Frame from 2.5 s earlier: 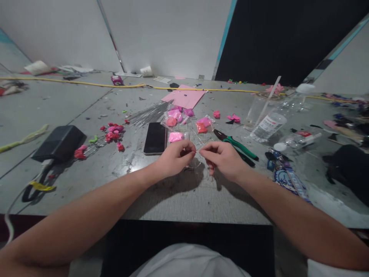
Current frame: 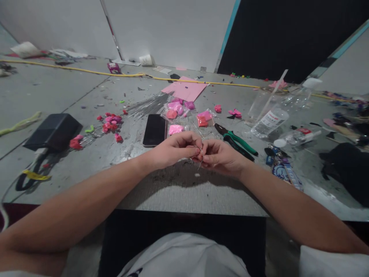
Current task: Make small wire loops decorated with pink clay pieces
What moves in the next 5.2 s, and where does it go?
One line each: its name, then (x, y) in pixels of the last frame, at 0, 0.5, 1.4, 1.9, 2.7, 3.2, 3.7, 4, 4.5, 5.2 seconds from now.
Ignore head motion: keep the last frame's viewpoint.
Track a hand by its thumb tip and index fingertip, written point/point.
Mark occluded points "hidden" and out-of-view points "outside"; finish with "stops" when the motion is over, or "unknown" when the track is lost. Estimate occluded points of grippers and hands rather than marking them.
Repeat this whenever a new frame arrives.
thin silver wire loop: (197, 157) (198, 157) (195, 148) (196, 148) (196, 145) (196, 151) (198, 152) (195, 153) (196, 155) (199, 160)
left hand: (203, 153)/(199, 150) (203, 155)/(200, 153) (198, 142)/(194, 147) (196, 142)/(192, 148) (197, 140)/(195, 143) (191, 148)/(198, 148) (200, 147)/(199, 148) (200, 145)/(197, 145) (198, 150)/(194, 149) (201, 153)/(197, 153)
right hand: (201, 160)/(204, 154) (200, 155)/(200, 150) (199, 143)/(201, 143) (196, 144)/(200, 147) (203, 137)/(202, 144) (197, 150)/(203, 152) (199, 149)/(205, 151) (201, 143)/(202, 148) (201, 151)/(200, 153) (202, 158)/(204, 153)

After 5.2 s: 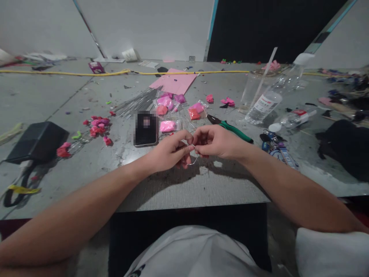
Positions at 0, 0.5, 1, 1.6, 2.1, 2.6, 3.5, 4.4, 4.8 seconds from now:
thin silver wire loop: (191, 155) (188, 147) (188, 149) (188, 147) (186, 139) (187, 143) (187, 143) (189, 147) (189, 147)
left hand: (193, 147)/(190, 148) (187, 139)/(184, 139) (186, 139)/(187, 141) (183, 137)/(186, 140) (180, 132)/(183, 136) (183, 135)/(185, 138) (183, 139)/(184, 141) (184, 140)/(187, 142) (191, 138)/(186, 142)
right hand: (194, 152)/(195, 147) (189, 142)/(194, 146) (196, 143)/(202, 145) (194, 137)/(203, 141) (194, 125)/(200, 136) (193, 125)/(201, 134) (190, 137)/(193, 143) (185, 145)/(194, 145) (189, 145)/(194, 143)

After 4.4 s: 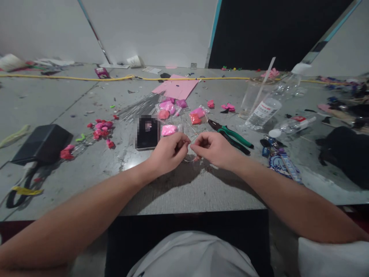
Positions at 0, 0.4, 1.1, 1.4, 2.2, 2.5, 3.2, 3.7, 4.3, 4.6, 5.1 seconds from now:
thin silver wire loop: (190, 152) (190, 152) (188, 153) (188, 155) (187, 149) (191, 153) (187, 146) (187, 150) (189, 144) (190, 144) (191, 146)
left hand: (186, 145)/(188, 146) (193, 143)/(188, 147) (192, 143)/(190, 144) (194, 145)/(190, 147) (190, 139)/(185, 142) (195, 145)/(191, 149) (189, 138)/(186, 141) (187, 141)/(188, 144) (190, 136)/(188, 144) stops
right hand: (187, 150)/(196, 150) (191, 149)/(196, 147) (191, 142)/(193, 150) (193, 150)/(196, 153) (193, 143)/(195, 146) (194, 144)/(204, 150) (195, 134)/(201, 142) (189, 142)/(194, 148) (196, 136)/(199, 142) (197, 138)/(201, 147) (196, 136)/(197, 149)

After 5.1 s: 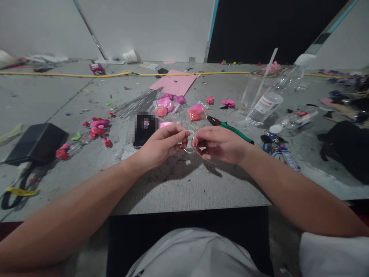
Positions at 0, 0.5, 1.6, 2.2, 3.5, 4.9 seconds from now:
thin silver wire loop: (190, 143) (185, 153) (185, 151) (189, 151) (187, 140) (185, 149)
left hand: (188, 135)/(186, 137) (194, 143)/(189, 146) (193, 139)/(186, 142) (194, 142)/(188, 146) (188, 130)/(182, 136) (189, 141)/(187, 145)
right hand: (194, 133)/(196, 146) (192, 150)/(193, 155) (187, 147)/(190, 152) (196, 140)/(195, 156) (195, 130)/(198, 134) (188, 147)/(195, 149)

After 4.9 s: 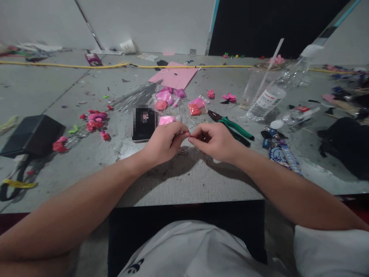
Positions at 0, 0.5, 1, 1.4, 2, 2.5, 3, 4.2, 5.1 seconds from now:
left hand: (188, 135)/(187, 139) (185, 132)/(184, 137) (187, 134)/(184, 140) (191, 133)/(183, 139) (192, 135)/(183, 139) (192, 130)/(181, 135) (191, 130)/(181, 134) (189, 139)/(189, 143) (186, 138)/(187, 140)
right hand: (187, 141)/(195, 143) (189, 132)/(191, 141) (186, 141)/(190, 144) (188, 139)/(193, 142) (191, 143)/(193, 142) (190, 134)/(192, 145) (189, 133)/(203, 139) (188, 140)/(195, 140) (189, 138)/(196, 145)

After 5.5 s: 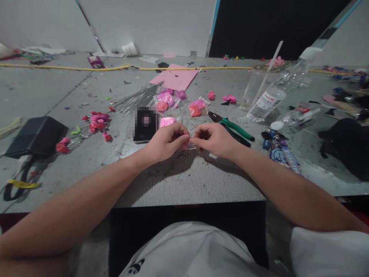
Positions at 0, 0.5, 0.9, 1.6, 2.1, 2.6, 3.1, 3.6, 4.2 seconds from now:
thin silver wire loop: (189, 144) (188, 144) (187, 144) (188, 131) (189, 137) (189, 138) (188, 142) (188, 140) (190, 143)
left hand: (190, 137)/(187, 140) (190, 138)/(190, 141) (195, 136)/(190, 140) (189, 129)/(182, 131) (189, 136)/(189, 139) (189, 135)/(187, 138) (191, 138)/(189, 138) (190, 132)/(185, 136) (194, 136)/(185, 142)
right hand: (186, 142)/(198, 143) (186, 144)/(191, 143) (193, 140)/(191, 146) (193, 126)/(198, 135) (189, 137)/(193, 141) (190, 130)/(196, 138) (188, 139)/(195, 144) (187, 139)/(192, 139) (193, 141)/(195, 138)

